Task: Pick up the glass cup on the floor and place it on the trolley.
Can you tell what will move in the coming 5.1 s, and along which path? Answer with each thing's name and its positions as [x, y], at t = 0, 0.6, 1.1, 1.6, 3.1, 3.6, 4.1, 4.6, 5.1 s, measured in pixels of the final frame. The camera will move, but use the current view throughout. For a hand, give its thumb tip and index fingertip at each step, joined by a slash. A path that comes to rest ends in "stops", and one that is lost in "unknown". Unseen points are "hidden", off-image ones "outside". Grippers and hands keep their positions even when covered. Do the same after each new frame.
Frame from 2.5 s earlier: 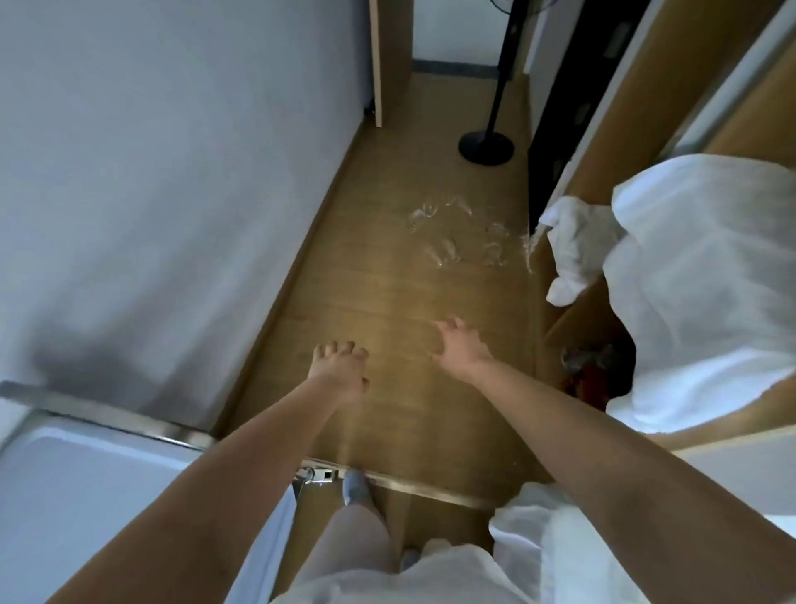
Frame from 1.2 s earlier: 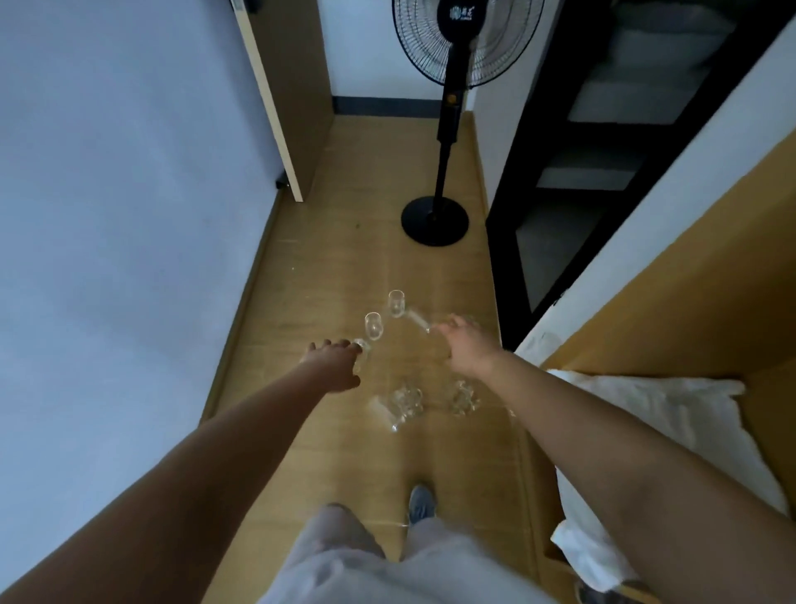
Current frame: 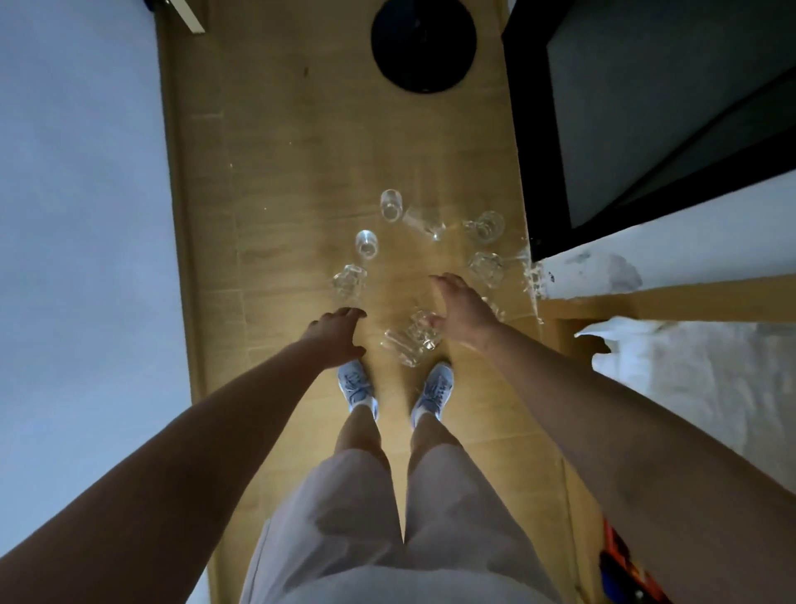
patterned glass mug with handle: [348, 280] [348, 280] [348, 280] [355, 279] [371, 300] [366, 297] [343, 359] [281, 490] outside
patterned glass mug with handle: [425, 329] [425, 329] [425, 329] [423, 336] [414, 297] [414, 296] [433, 322] [393, 400] outside
left hand: [363, 349]/[364, 309] [390, 353]/[377, 327] [374, 346]/[362, 325] [363, 293]/[341, 273] [369, 296]/[363, 285] [375, 309]/[374, 301] [356, 372]/[355, 362] [306, 501]/[295, 494] outside
right hand: [425, 317]/[431, 273] [415, 330]/[417, 297] [411, 340]/[420, 317] [406, 320]/[421, 322] [410, 314]/[409, 307] [408, 309]/[411, 307] [431, 338]/[426, 334] [385, 417]/[387, 406] outside

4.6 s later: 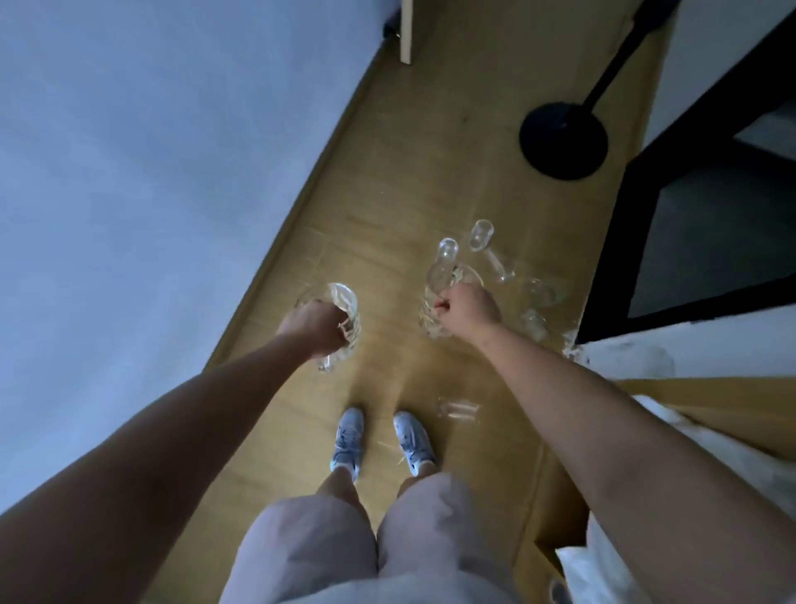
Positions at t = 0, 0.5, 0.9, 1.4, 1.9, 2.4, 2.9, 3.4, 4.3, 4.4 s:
patterned glass mug with handle: [333, 318] [55, 547] outside hidden hidden outside outside outside outside outside
patterned glass mug with handle: [449, 299] [154, 359] outside hidden outside outside outside outside outside outside
left hand: [352, 329]/[341, 326] [107, 507]/[113, 493] outside unknown
right hand: [438, 306]/[439, 307] [168, 379]/[171, 374] outside unknown

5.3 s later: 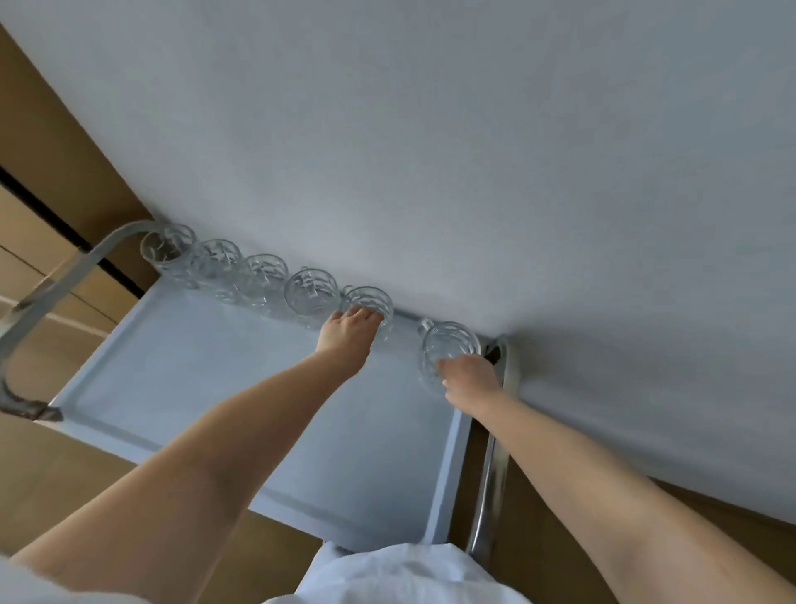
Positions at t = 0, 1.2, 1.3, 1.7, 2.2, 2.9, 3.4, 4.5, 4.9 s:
patterned glass mug with handle: [448, 354] [414, 326] stops
left hand: [363, 338]/[379, 311] [365, 341]/[370, 307] [375, 342]/[383, 307] [514, 434]/[537, 411] outside outside outside outside outside
right hand: [450, 375]/[442, 372] [414, 357]/[415, 331] [423, 365]/[429, 337] [551, 449]/[571, 415] outside outside outside outside outside

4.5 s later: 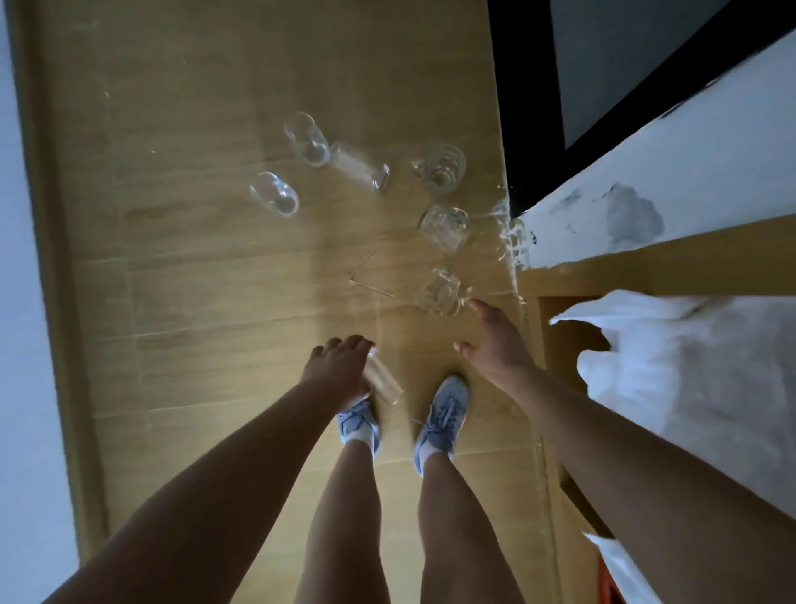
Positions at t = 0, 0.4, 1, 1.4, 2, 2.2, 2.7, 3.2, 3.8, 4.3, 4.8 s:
tall smooth drinking glass: [382, 377] [382, 377] [388, 362] [400, 340] [342, 199] [343, 188] [330, 190] [302, 179] outside hidden hidden
curved smooth drinking glass: [275, 194] [275, 194] [275, 194] [275, 194] [275, 194] [275, 194] [276, 201] [249, 220] outside hidden hidden
left hand: [367, 380]/[374, 335] [375, 381]/[375, 343] [375, 359]/[366, 326] [361, 342]/[348, 307] [291, 221]/[264, 189] [285, 199]/[263, 177] [275, 199]/[276, 195] [240, 206]/[248, 207] outside unknown
right hand: [456, 341]/[469, 296] [411, 392]/[420, 354] [396, 384]/[403, 366] [403, 341]/[401, 323] [342, 204]/[341, 198] [336, 193]/[336, 191] [328, 200]/[328, 201] [298, 186]/[303, 192] outside unknown

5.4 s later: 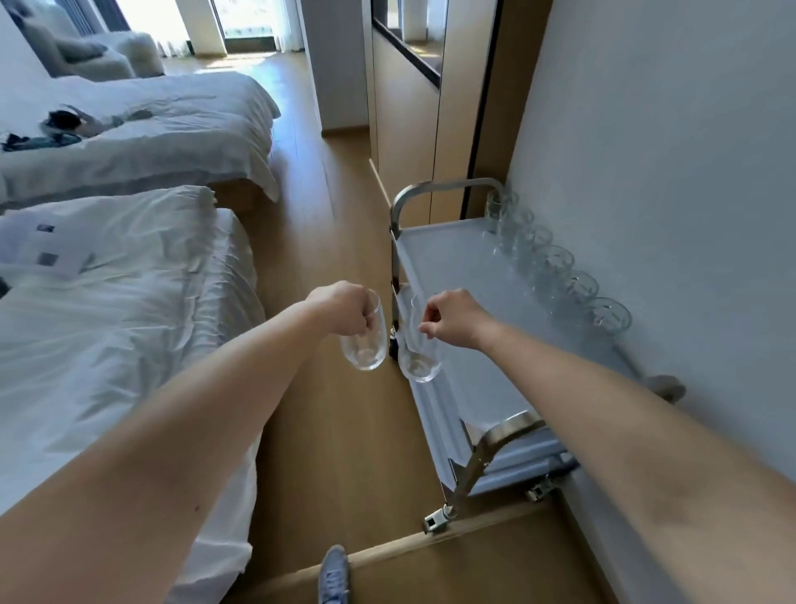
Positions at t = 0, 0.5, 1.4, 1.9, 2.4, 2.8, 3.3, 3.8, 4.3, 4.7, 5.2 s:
tall smooth drinking glass: [420, 339] [399, 311] [612, 448] outside outside [659, 528] [556, 445] [529, 417] [519, 401] stops
curved smooth drinking glass: [363, 330] [340, 297] [526, 453] outside outside [596, 536] [509, 445] [498, 416] [484, 402] stops
left hand: [363, 325]/[368, 327] [341, 292]/[345, 294] [512, 442]/[525, 456] outside outside [600, 539]/[598, 533] [509, 455]/[510, 443] [504, 418]/[499, 409] [503, 426]/[468, 407] stops
right hand: [420, 325]/[427, 329] [407, 312]/[405, 315] [601, 443]/[601, 435] outside outside [640, 530]/[642, 516] [545, 447]/[551, 446] [524, 418]/[543, 393] [507, 432]/[530, 396] [509, 429]/[536, 395] [513, 428]/[531, 401]

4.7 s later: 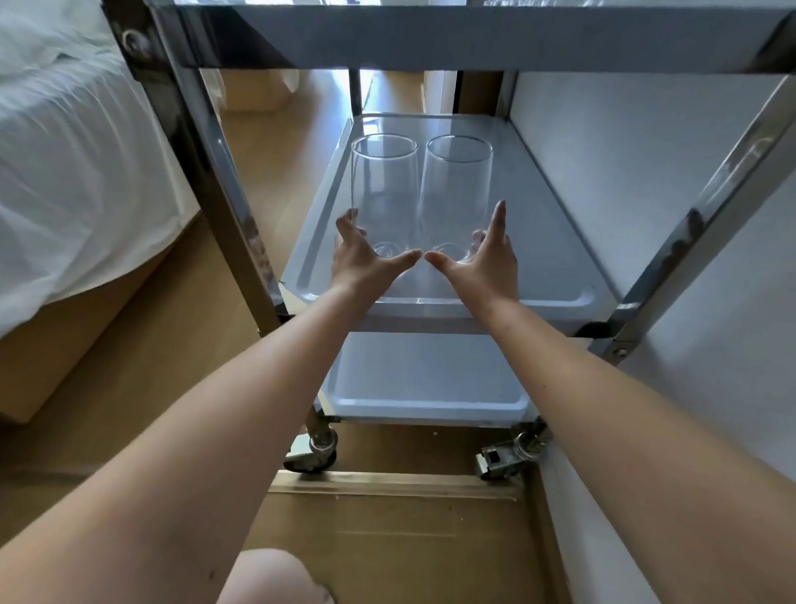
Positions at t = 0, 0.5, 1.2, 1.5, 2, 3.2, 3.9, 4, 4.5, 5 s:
tall smooth drinking glass: [454, 199] [460, 204] [475, 201] [472, 200] [471, 199] hidden hidden hidden hidden hidden
curved smooth drinking glass: [384, 197] [389, 205] [405, 200] [403, 198] [401, 197] hidden hidden hidden hidden hidden
left hand: [420, 249]/[357, 211] [412, 254]/[359, 209] [424, 250]/[377, 215] [416, 246]/[369, 206] [411, 253]/[343, 210] unknown
right hand: [424, 252]/[503, 203] [434, 251]/[488, 210] [454, 249]/[519, 208] [449, 251]/[511, 211] [449, 252]/[517, 209] unknown

